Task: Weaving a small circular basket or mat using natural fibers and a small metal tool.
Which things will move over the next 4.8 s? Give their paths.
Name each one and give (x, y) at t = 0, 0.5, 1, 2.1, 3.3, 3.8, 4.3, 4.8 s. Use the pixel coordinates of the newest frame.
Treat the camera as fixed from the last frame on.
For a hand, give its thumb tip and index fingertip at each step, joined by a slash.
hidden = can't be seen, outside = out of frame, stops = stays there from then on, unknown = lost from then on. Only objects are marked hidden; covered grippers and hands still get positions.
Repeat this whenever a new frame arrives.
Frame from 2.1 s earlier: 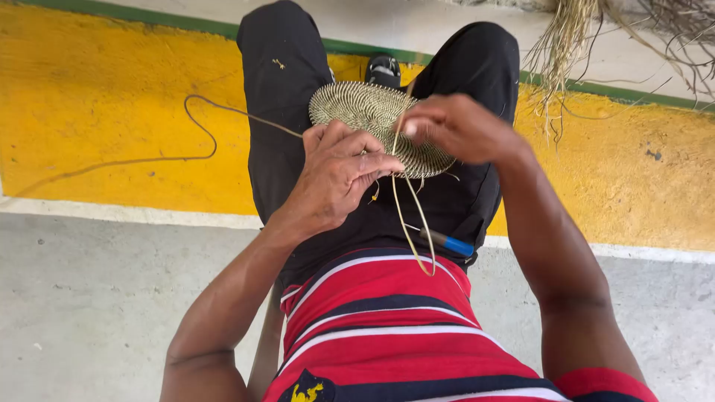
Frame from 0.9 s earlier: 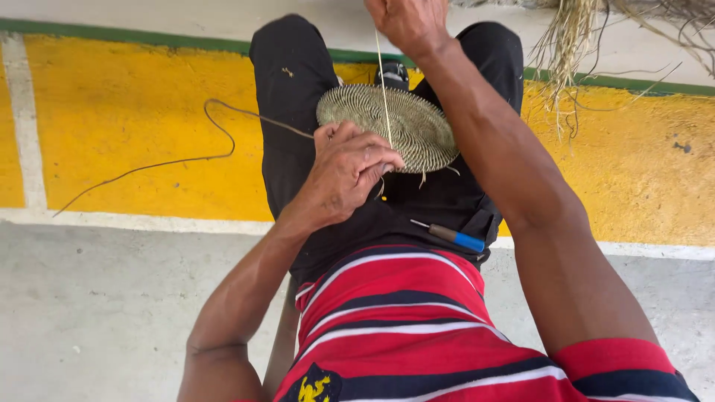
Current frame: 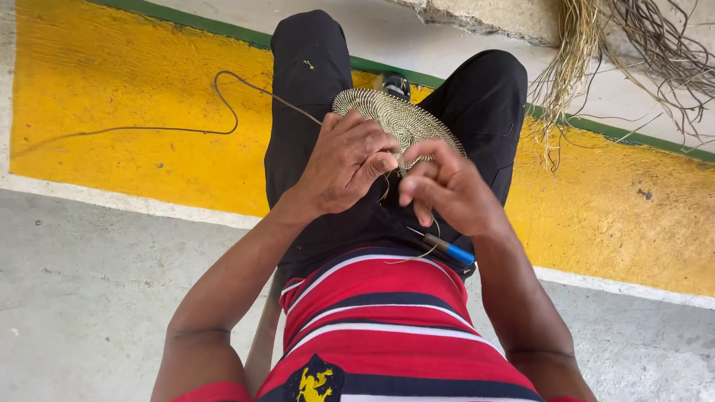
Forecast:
round woven fiber mat: (397, 130) (399, 135) (395, 132) (397, 132) (399, 129) (428, 110) (428, 115) (401, 115)
pale weaving fiber strand: (433, 240) (473, 67) (499, 64) (490, 67) (438, 202) (495, 46) (503, 56) (477, 100)
left hand: (396, 165)/(395, 150) (398, 172)/(396, 163) (390, 171)/(389, 160) (403, 179)/(395, 166) (399, 188)/(393, 174) (431, 73)/(418, 74) (434, 88)/(415, 90) (410, 150)/(396, 143)
right hand: (415, 174)/(413, 157) (460, 210)/(463, 204) (410, 189)/(419, 187) (410, 191)/(417, 187) (440, 161)/(442, 149) (462, 107)/(456, 95) (457, 123)/(455, 110) (425, 176)/(424, 161)

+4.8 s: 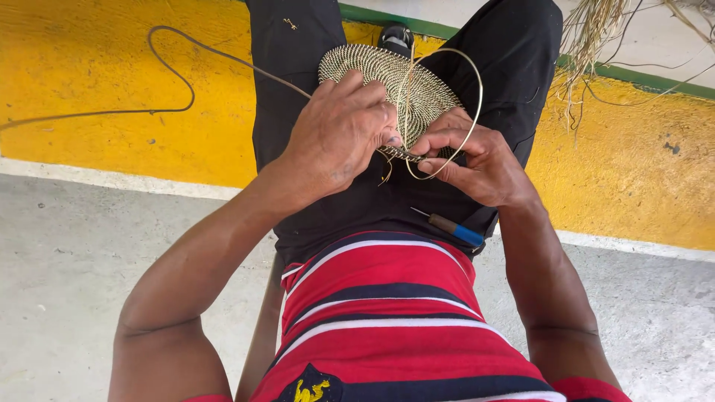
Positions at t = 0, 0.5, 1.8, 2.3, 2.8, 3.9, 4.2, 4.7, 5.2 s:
round woven fiber mat: (391, 100) (395, 105) (389, 102) (389, 106) (398, 102) (385, 120) (384, 120) (388, 118) (389, 114)
pale weaving fiber strand: (478, 78) (445, 168) (436, 183) (436, 134) (436, 72) (499, 39) (493, 42) (435, 141) (449, 282)
left hand: (402, 141)/(387, 133) (393, 174)/(397, 162) (386, 178)/(404, 166) (386, 180)/(398, 174) (377, 168)/(382, 156) (394, 166)/(387, 158) (397, 166)/(389, 156) (383, 192)/(383, 178) (381, 197)/(376, 180)
right hand: (421, 167)/(419, 150) (396, 144)/(398, 138) (408, 114)/(405, 117) unknown

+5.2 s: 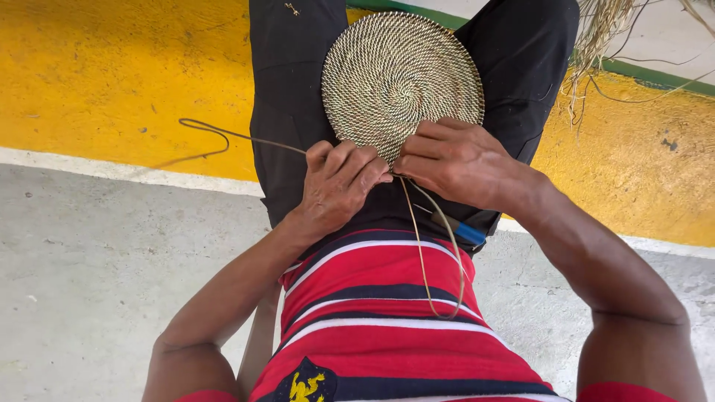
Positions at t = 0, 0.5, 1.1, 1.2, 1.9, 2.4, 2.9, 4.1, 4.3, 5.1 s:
round woven fiber mat: (402, 92) (403, 92) (406, 89) (405, 90) (410, 95) (412, 94) (404, 93) (403, 84) (403, 82) (400, 73)
pale weaving fiber strand: (459, 268) (433, 234) (407, 268) (399, 243) (446, 224) (399, 162) (424, 197) (441, 191) (441, 191) (436, 183)
left hand: (390, 180)/(387, 162) (389, 181)/(388, 165) (388, 180)/(384, 163) (388, 182)/(385, 164) (390, 183)/(386, 167) (390, 185)/(389, 171) (388, 173)/(384, 161) (396, 161)/(392, 151) (394, 165)/(397, 155) (395, 155)/(398, 146)
right hand: (410, 177)/(404, 165) (417, 129)/(414, 121) (404, 173)/(400, 161) (407, 166)/(403, 155) (415, 106)/(411, 96) (442, 18)/(447, 29) (421, 174)/(421, 165) (423, 163)/(422, 150) (425, 155)/(427, 132) (416, 134)/(412, 118)

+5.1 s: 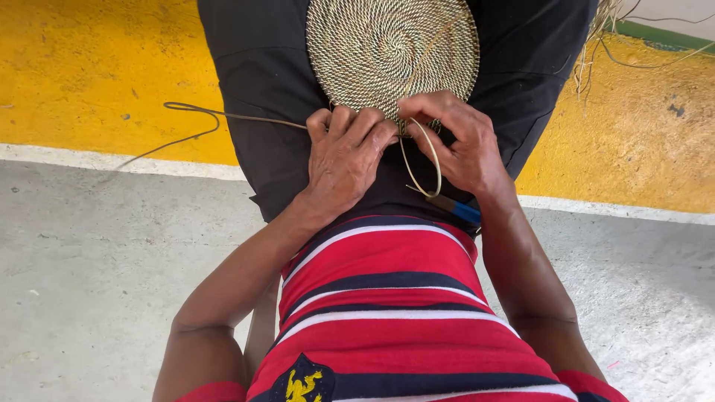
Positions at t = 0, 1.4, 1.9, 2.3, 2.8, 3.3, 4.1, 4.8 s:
round woven fiber mat: (393, 49) (404, 50) (413, 52) (410, 56) (400, 66) (397, 65) (400, 62) (412, 58)
blue-handled metal awl: (452, 207) (452, 207) (452, 207) (452, 207) (452, 207) (452, 207) (452, 207) (443, 187)
pale weaving fiber strand: (436, 168) (409, 125) (424, 47) (461, 37) (538, 15) (558, 15) (542, 32) (560, 79)
left hand: (392, 139)/(395, 130) (403, 137)/(403, 125) (403, 138)/(404, 126) (393, 134)/(395, 127) (401, 130)/(398, 119) (401, 127)/(398, 115) (405, 126)/(397, 111) (416, 143)/(406, 122)
right hand: (413, 116)/(408, 98) (407, 42)/(402, 34) outside unknown

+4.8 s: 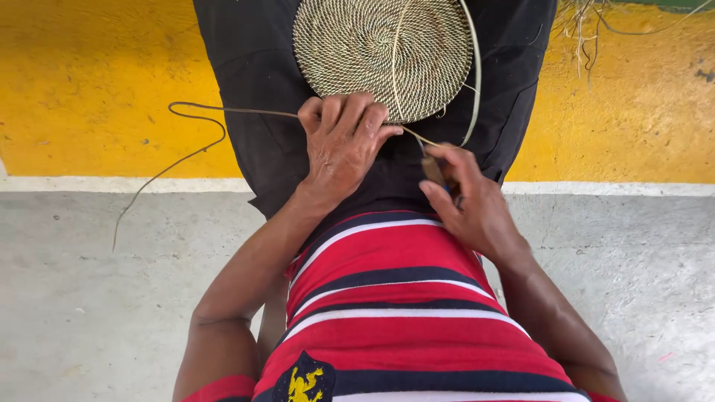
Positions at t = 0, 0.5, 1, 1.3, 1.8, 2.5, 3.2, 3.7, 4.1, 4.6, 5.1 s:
round woven fiber mat: (383, 47) (379, 50) (376, 46) (381, 36) (354, 60) (368, 55) (366, 49) (367, 49) (367, 44) (368, 50) (371, 45)
blue-handled metal awl: (436, 175) (422, 166) (418, 172) (411, 155) (421, 158) (428, 159) (422, 157) (417, 158) (408, 145) (410, 159) (408, 155)
left hand: (400, 132)/(385, 112) (401, 131)/(385, 112) (395, 130)/(385, 114) (394, 126)/(384, 114) (395, 125)/(378, 108) (404, 126)/(387, 107) (401, 122)/(385, 107) (398, 121)/(378, 107) (391, 122)/(380, 107) (392, 123)/(377, 108) (386, 118)/(378, 107)
right hand: (426, 188)/(436, 154) (419, 168)/(417, 141) (426, 154)/(406, 139) (413, 155)/(403, 134) (419, 156)/(409, 129) (415, 160)/(416, 127) (407, 160)/(406, 126) (407, 162)/(403, 126) (403, 151)/(398, 125) (399, 164)/(398, 128) (406, 148)/(396, 127)

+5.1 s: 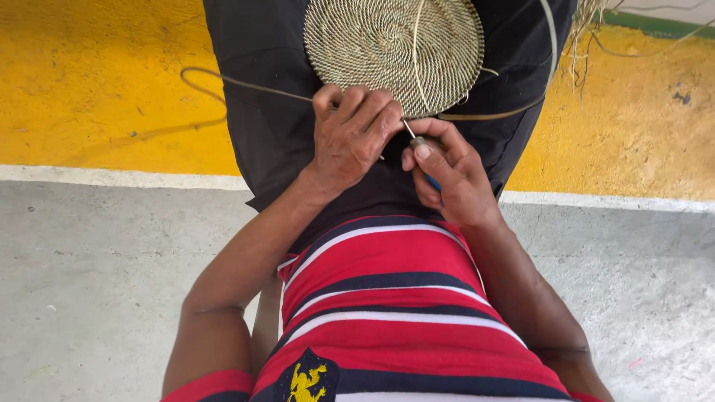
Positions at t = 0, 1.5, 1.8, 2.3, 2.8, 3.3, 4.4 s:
round woven fiber mat: (394, 45) (395, 40) (393, 37) (382, 68) (389, 72) (377, 68) (385, 73)
blue-handled metal awl: (423, 155) (415, 157) (414, 154) (442, 203) stops
pale weaving fiber strand: (553, 56) (553, 56) (553, 56) (553, 56) (424, 137) (472, 10) (495, 81)
left hand: (402, 118)/(397, 106) (394, 111)/(398, 102) (394, 111)/(398, 103) (380, 135)/(374, 126) (385, 161)/(377, 143) (377, 149)/(384, 143) (382, 151)/(380, 143)
right hand: (421, 148)/(412, 128) (404, 155)/(408, 122) (415, 147)/(408, 124) (439, 208)/(443, 191) (444, 96)/(424, 94) (540, 108)/(544, 98) (402, 163)/(408, 163)

